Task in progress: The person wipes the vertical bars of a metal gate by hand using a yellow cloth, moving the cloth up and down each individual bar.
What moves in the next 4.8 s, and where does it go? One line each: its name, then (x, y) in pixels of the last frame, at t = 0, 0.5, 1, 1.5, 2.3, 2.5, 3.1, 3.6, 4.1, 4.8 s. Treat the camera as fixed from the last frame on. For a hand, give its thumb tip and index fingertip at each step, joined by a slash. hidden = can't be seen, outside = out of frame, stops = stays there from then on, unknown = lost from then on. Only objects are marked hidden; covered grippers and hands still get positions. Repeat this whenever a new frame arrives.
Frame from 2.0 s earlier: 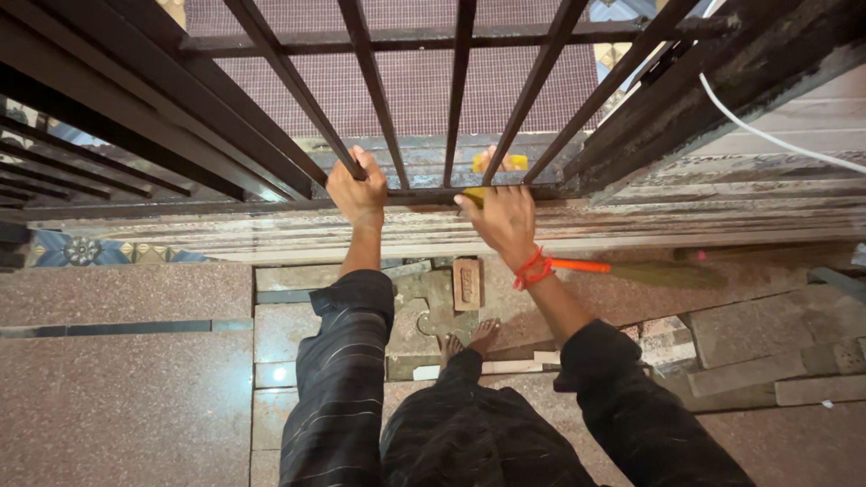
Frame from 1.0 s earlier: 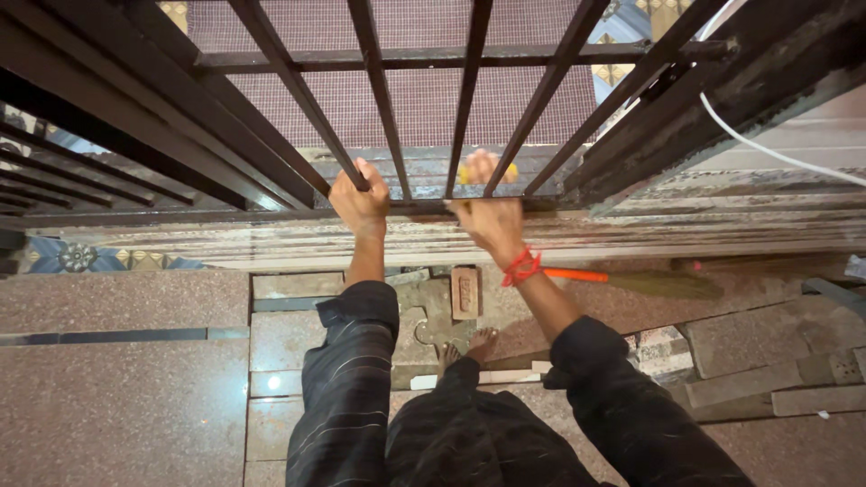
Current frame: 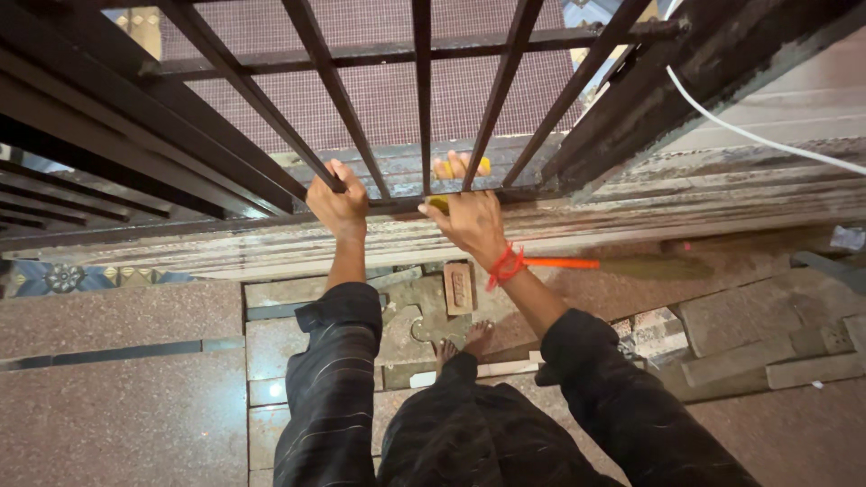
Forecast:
yellow cloth: (457, 179) (486, 176) (478, 226) (533, 204) (535, 159) (552, 138) (559, 118) (525, 161) (525, 207) (489, 158)
right hand: (423, 209)/(433, 193) (449, 206)/(472, 166) (489, 229)/(480, 206) (572, 206)/(554, 181) (569, 172)/(555, 134) (587, 160)/(568, 102) (521, 141)/(558, 94) (516, 178)/(520, 149) (533, 220)/(537, 194) (485, 173)/(481, 146)

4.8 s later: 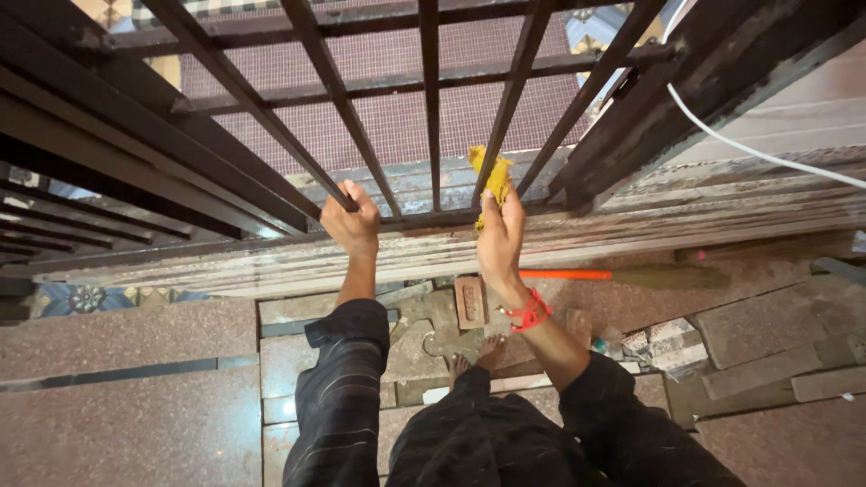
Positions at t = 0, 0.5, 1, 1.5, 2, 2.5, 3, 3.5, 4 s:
yellow cloth: (492, 176) (527, 118) (498, 168) (482, 203) (504, 151) (514, 122) (491, 181) (487, 201) (514, 132)
right hand: (488, 190)/(484, 164) (521, 140)/(525, 101) (489, 188)/(489, 161) (478, 221)/(480, 198) (501, 170)/(492, 142) (511, 144)/(506, 109) (486, 198)/(484, 169) (485, 213)/(481, 191) (509, 159)/(504, 122)

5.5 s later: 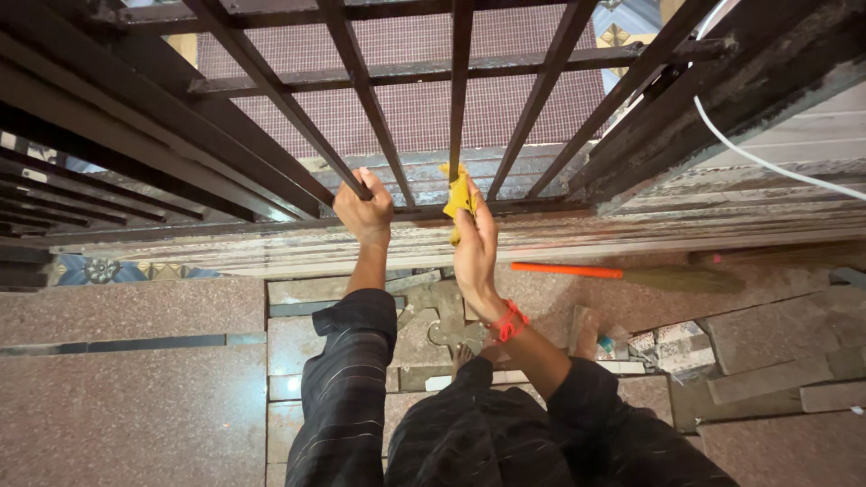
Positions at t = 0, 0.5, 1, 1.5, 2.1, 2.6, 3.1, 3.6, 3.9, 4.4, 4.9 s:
yellow cloth: (459, 198) (472, 145) (460, 173) (457, 208) (464, 142) (448, 146) (445, 192) (442, 130) (443, 112) (451, 177) (451, 186)
right hand: (461, 211)/(468, 179) (476, 174)/(487, 118) (463, 193)/(474, 143) (458, 222)/(470, 186) (473, 160)/(473, 116) (439, 168)/(458, 111) (436, 203)/(446, 173) (425, 145)/(430, 101) (424, 116)/(426, 74) (430, 169)/(436, 193) (443, 193)/(445, 175)

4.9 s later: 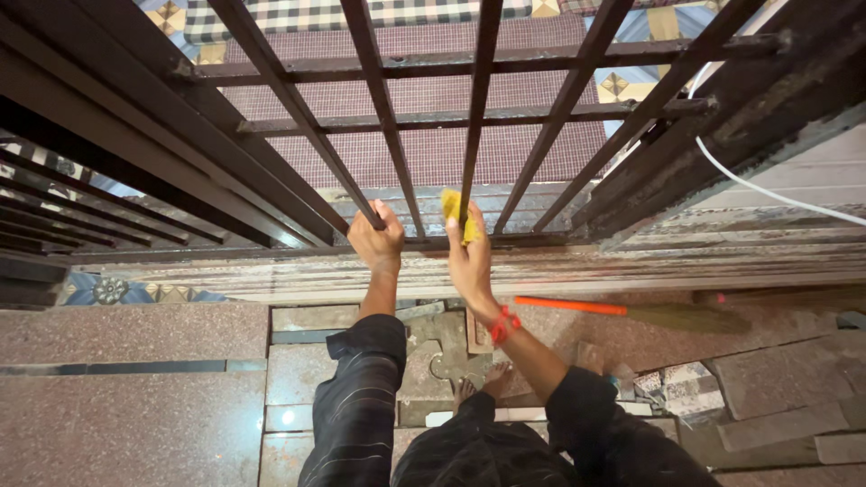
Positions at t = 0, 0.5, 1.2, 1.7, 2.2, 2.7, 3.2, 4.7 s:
yellow cloth: (459, 215) (451, 257) (430, 239) (413, 199) (406, 221) (420, 250) (419, 228) (417, 246)
right hand: (451, 221)/(453, 204) (454, 269)/(464, 231) (434, 249)/(430, 228) (411, 216)/(417, 163) (402, 227)/(419, 177) (418, 260)/(429, 225) (418, 234)/(423, 189) (419, 255)/(427, 219)

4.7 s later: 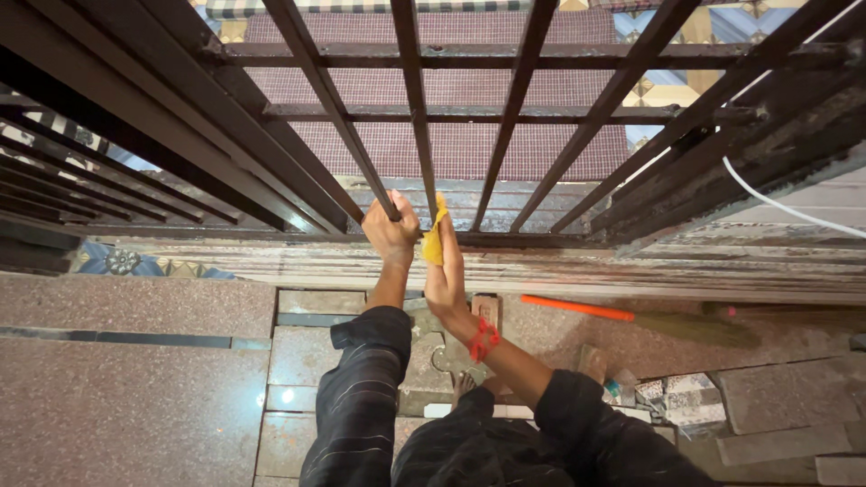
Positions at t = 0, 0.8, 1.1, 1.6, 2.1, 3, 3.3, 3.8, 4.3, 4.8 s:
yellow cloth: (433, 238) (424, 204) (425, 220) (451, 238) (459, 247) (460, 258) (439, 261) (390, 245) (353, 230) (372, 196)
left hand: (396, 192)/(399, 208) (397, 189)/(397, 205) (396, 191)/(397, 209) (394, 193)/(396, 210) (400, 196)/(395, 212) (422, 261)/(431, 230) (399, 267)/(412, 232) (372, 251)/(371, 221) (338, 237)/(336, 215) (371, 205)/(361, 172)
right hand: (435, 247)/(445, 212) (415, 206)/(437, 150) (427, 225)/(439, 178) (470, 253)/(461, 214) (504, 235)/(466, 215) (516, 234)/(459, 232) (552, 238)/(516, 223) (574, 204)/(624, 174) (604, 154)/(590, 169) (603, 160)/(594, 163)

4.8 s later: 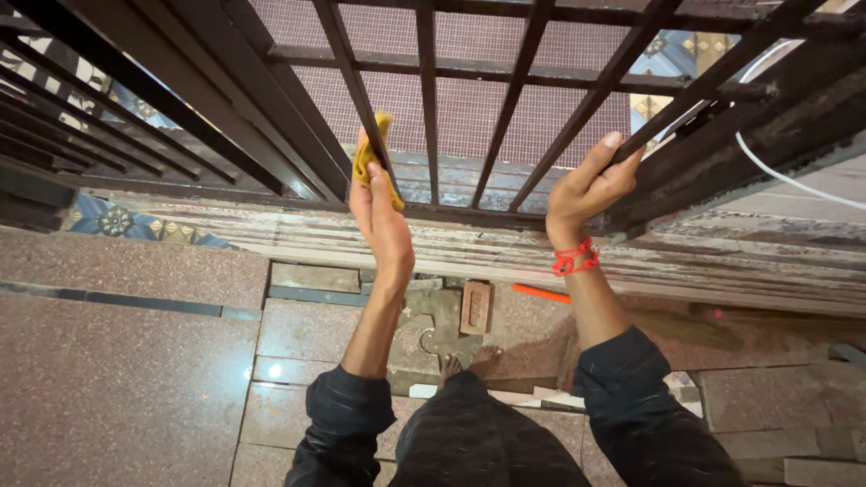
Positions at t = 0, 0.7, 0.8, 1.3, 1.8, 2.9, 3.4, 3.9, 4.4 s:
yellow cloth: (375, 160) (381, 129) (383, 140) (390, 160) (382, 105) (390, 156) (393, 164) (392, 113) (387, 120)
left hand: (373, 169)/(366, 134) (379, 151)/(355, 109) (384, 161)/(359, 122) (392, 178)/(379, 140) (383, 125)/(348, 80) (385, 176)/(373, 141) (392, 180)/(385, 140) (378, 130)/(361, 82) (374, 128)/(358, 86)
right hand: (615, 135)/(605, 139) (616, 137)/(616, 134) (615, 136)/(618, 131) (612, 134)/(622, 130) (612, 135)/(619, 135) (606, 132)/(613, 136) (613, 129)/(634, 123) (618, 134)/(641, 128) (603, 131)/(612, 139)

